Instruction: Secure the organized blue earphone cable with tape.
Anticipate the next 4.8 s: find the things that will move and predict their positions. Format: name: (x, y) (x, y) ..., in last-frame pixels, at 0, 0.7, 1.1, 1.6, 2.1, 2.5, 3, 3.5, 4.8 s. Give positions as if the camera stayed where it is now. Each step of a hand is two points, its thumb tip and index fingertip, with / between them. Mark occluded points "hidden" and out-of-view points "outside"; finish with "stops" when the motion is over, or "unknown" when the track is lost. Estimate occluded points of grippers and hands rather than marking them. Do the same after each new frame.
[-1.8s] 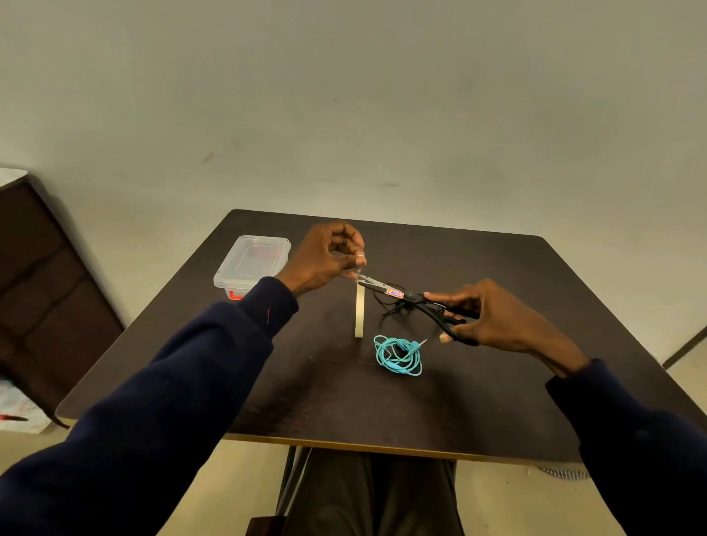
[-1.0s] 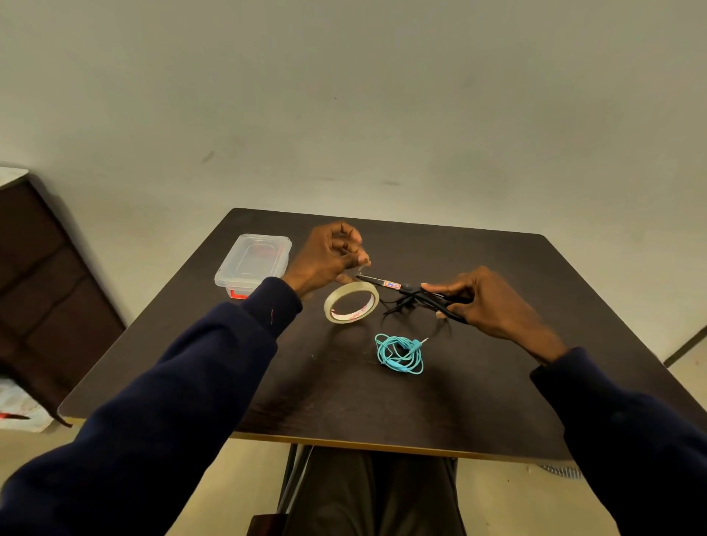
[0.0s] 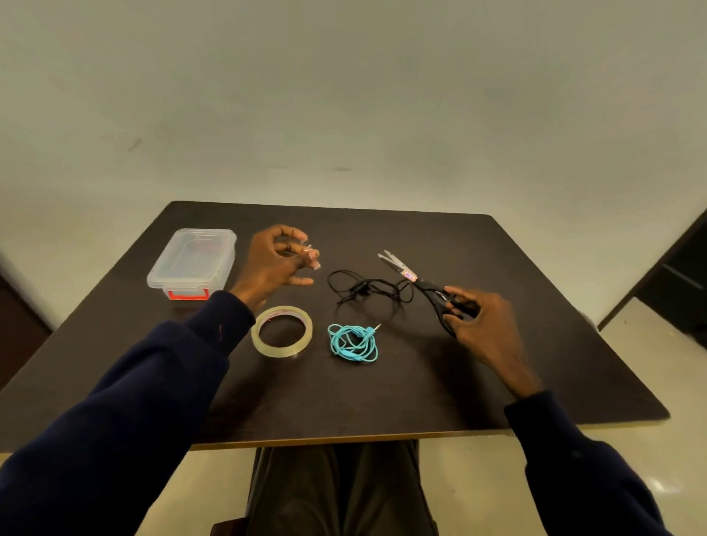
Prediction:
black-handled scissors: (425, 288) (465, 296) (470, 308) stops
roll of clear tape: (282, 332) (282, 332) (281, 331) (328, 300) (469, 290) stops
small strip of clear tape: (313, 259) (315, 271) (298, 272) (284, 255) (335, 280) (351, 301) (344, 299) (364, 288) (379, 259)
blue earphone cable: (353, 343) (353, 343) (353, 343) (353, 343) (353, 343) (353, 343) (353, 343) (353, 343) (351, 316)
left hand: (316, 252)/(307, 240) (317, 263)/(307, 252) (299, 264)/(288, 254) (283, 250)/(271, 240) (339, 275)/(326, 266) (339, 281)/(333, 277) (343, 296)/(340, 291) (332, 317)/(329, 309) (344, 303)/(346, 293)
right hand: (445, 320)/(445, 289) (472, 307)/(485, 305) (313, 336)/(303, 317) (349, 325)/(338, 316) (481, 310)/(470, 306) (406, 294)/(405, 284) (345, 303)/(346, 298) (364, 296)/(363, 294) (345, 303)/(376, 248)

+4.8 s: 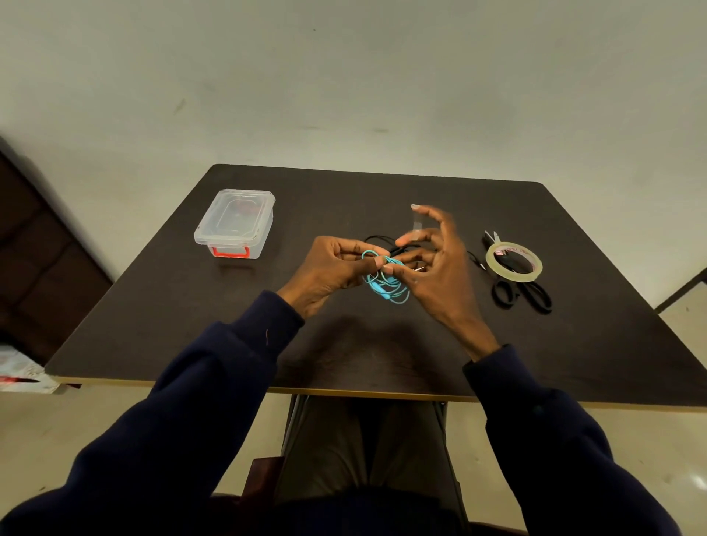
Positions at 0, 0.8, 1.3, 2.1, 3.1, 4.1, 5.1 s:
small strip of clear tape: (418, 220) (434, 214) (446, 212) (456, 217) (403, 200) stops
blue earphone cable: (386, 277) (385, 262) (384, 250) (391, 238) (387, 231) (392, 238) (400, 239)
left hand: (380, 264)/(382, 255) (376, 260)/(388, 259) (364, 239)/(382, 240) (380, 220)/(401, 226) (379, 207)/(394, 224) (390, 202)/(399, 228) (392, 202)/(397, 231)
right hand: (381, 263)/(415, 208) (397, 240)/(432, 206) (405, 234)/(445, 203) (409, 243)/(455, 208) (406, 209)/(405, 202) (399, 205)/(404, 194) (405, 205)/(406, 200)

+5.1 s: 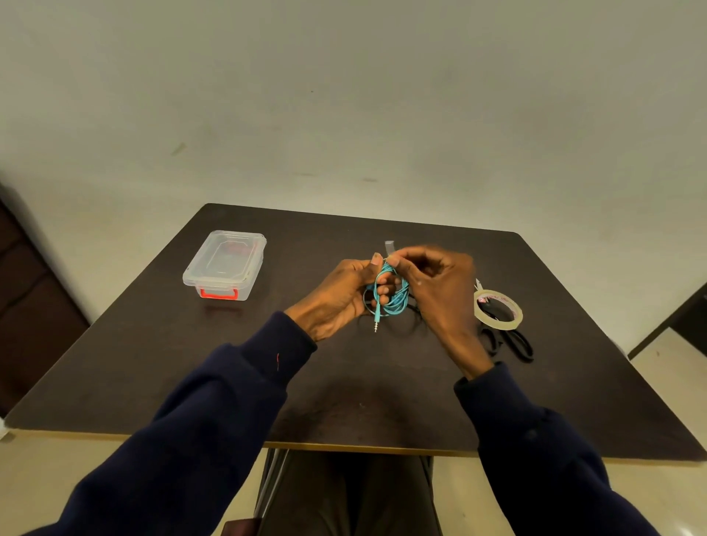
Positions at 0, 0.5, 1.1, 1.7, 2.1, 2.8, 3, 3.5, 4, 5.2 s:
small strip of clear tape: (390, 250) (394, 266) hidden hidden hidden hidden hidden hidden hidden hidden
blue earphone cable: (390, 291) (394, 290) (396, 293) (394, 294) (391, 297) (376, 299) (375, 294) (372, 283) (367, 279) (382, 285)
left hand: (382, 254)/(387, 283) (386, 254)/(397, 288) (390, 267)/(396, 292) (389, 270)/(395, 290) (382, 273)/(389, 297) (377, 288)/(386, 291) (370, 277)/(382, 288) (363, 264)/(372, 278) (352, 257)/(361, 270) (366, 269)/(378, 279)
right hand: (394, 258)/(395, 254) (396, 275)/(393, 262) (402, 276)/(400, 277) (391, 297)/(389, 271) (397, 279)/(390, 271) (386, 284)/(386, 268) (386, 289)/(384, 271) (392, 301)/(381, 284) (394, 296)/(385, 280) (385, 294)/(384, 287)

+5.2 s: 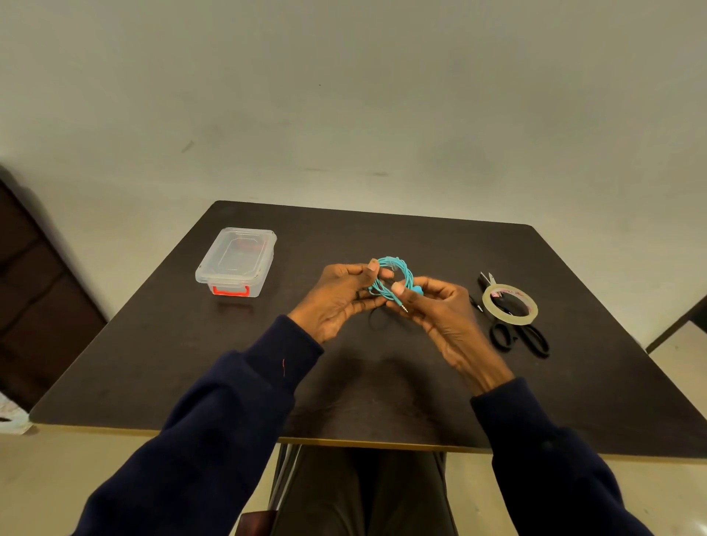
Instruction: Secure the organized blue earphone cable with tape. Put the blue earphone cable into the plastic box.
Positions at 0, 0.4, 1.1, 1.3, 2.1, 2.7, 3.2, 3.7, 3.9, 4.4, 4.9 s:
blue earphone cable: (394, 281) (386, 285) (377, 285) (373, 286) (378, 284) (375, 285) (372, 275) (386, 274) (406, 269) (448, 259) (421, 267)
clear plastic box with red latches: (237, 267) (237, 267) (237, 267) (237, 267) (237, 267) (237, 267) (237, 267) (241, 263) (275, 266) (361, 289) (383, 305)
clear plastic lid: (235, 255) (235, 255) (235, 255) (235, 255) (235, 255) (235, 255) (235, 255) (239, 253) (275, 259) (360, 279) (367, 283)
left hand: (378, 265)/(391, 274) (370, 271)/(374, 277) (360, 272)/(363, 275) (354, 272)/(360, 279) (361, 271)/(369, 278) (309, 269)/(321, 278) (305, 283)/(310, 281) (263, 264)/(220, 246) (282, 278)/(253, 249) (347, 315)/(343, 260) (341, 308)/(354, 269)
right hand: (398, 290)/(396, 282) (397, 300)/(393, 287) (383, 298)/(384, 291) (387, 297)/(385, 290) (399, 298)/(396, 285) (395, 294)/(393, 284) (388, 285)/(388, 279) (400, 282)/(400, 275) (421, 279)/(419, 272) (468, 272)/(466, 265) (442, 278)/(437, 269)

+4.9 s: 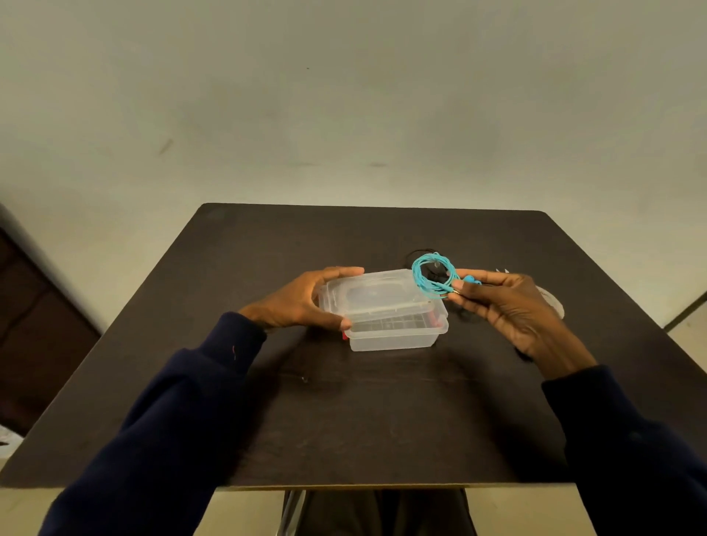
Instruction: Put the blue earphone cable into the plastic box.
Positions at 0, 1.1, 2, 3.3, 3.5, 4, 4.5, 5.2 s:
blue earphone cable: (436, 274) (376, 315) (366, 316) (369, 320) (321, 307) stops
clear plastic box with red latches: (395, 322) (395, 322) (388, 318) (386, 315) (389, 315) (390, 316) (375, 315) (335, 304)
clear plastic lid: (376, 295) (299, 298) (291, 305) (291, 305) (291, 305) (290, 306) (273, 301) (243, 297)
left hand: (349, 328)/(360, 277) (285, 265)/(253, 288) (349, 303)/(340, 284) (346, 309)/(338, 293) (344, 309)/(338, 294) (317, 319)/(317, 300) (274, 323)/(279, 321) (246, 321)/(250, 318)
right hand: (460, 285)/(453, 274) (378, 300)/(372, 299) (369, 307)/(364, 284) (393, 315)/(391, 312) (433, 284)/(432, 283) (437, 306)/(436, 301) (419, 305)/(421, 300) (382, 295)/(384, 293)

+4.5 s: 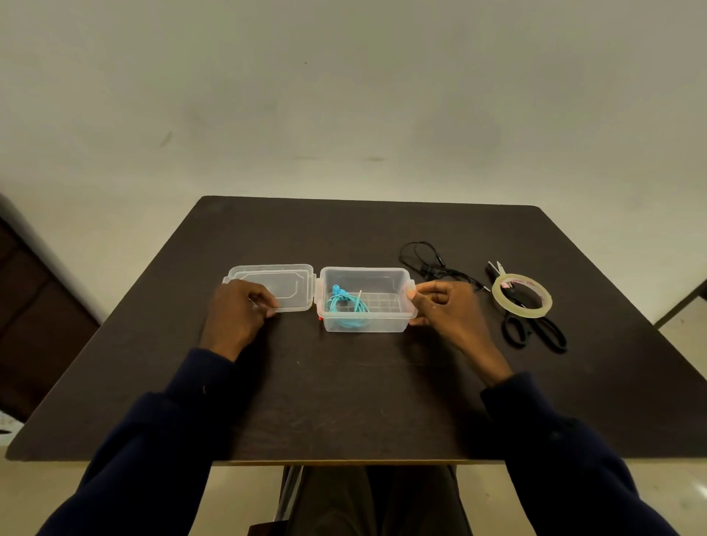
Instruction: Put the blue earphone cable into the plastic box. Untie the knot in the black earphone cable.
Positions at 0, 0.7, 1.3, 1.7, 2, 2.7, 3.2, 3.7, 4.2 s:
clear plastic box with red latches: (366, 300) (328, 288) (341, 299) stops
clear plastic lid: (270, 287) (241, 282) (253, 298) stops
black earphone cable: (436, 269) (436, 269) (432, 272) (418, 310) (425, 337) (451, 319) (435, 314) (475, 326) (411, 348)
left hand: (271, 311)/(276, 308) (243, 308)/(248, 305) (299, 286)/(292, 285) (376, 337)/(378, 333) (392, 348)/(393, 338) (417, 252)/(428, 280) (414, 248)/(425, 254) (317, 276)/(319, 290) (395, 329)/(402, 313)
right hand: (411, 293)/(413, 289) (375, 284)/(378, 283) (431, 297)/(442, 282) (421, 335)/(417, 324) (445, 337)/(438, 330) (443, 254)/(444, 251) (425, 277)/(421, 247) (448, 297)/(441, 290) (393, 319)/(391, 313)

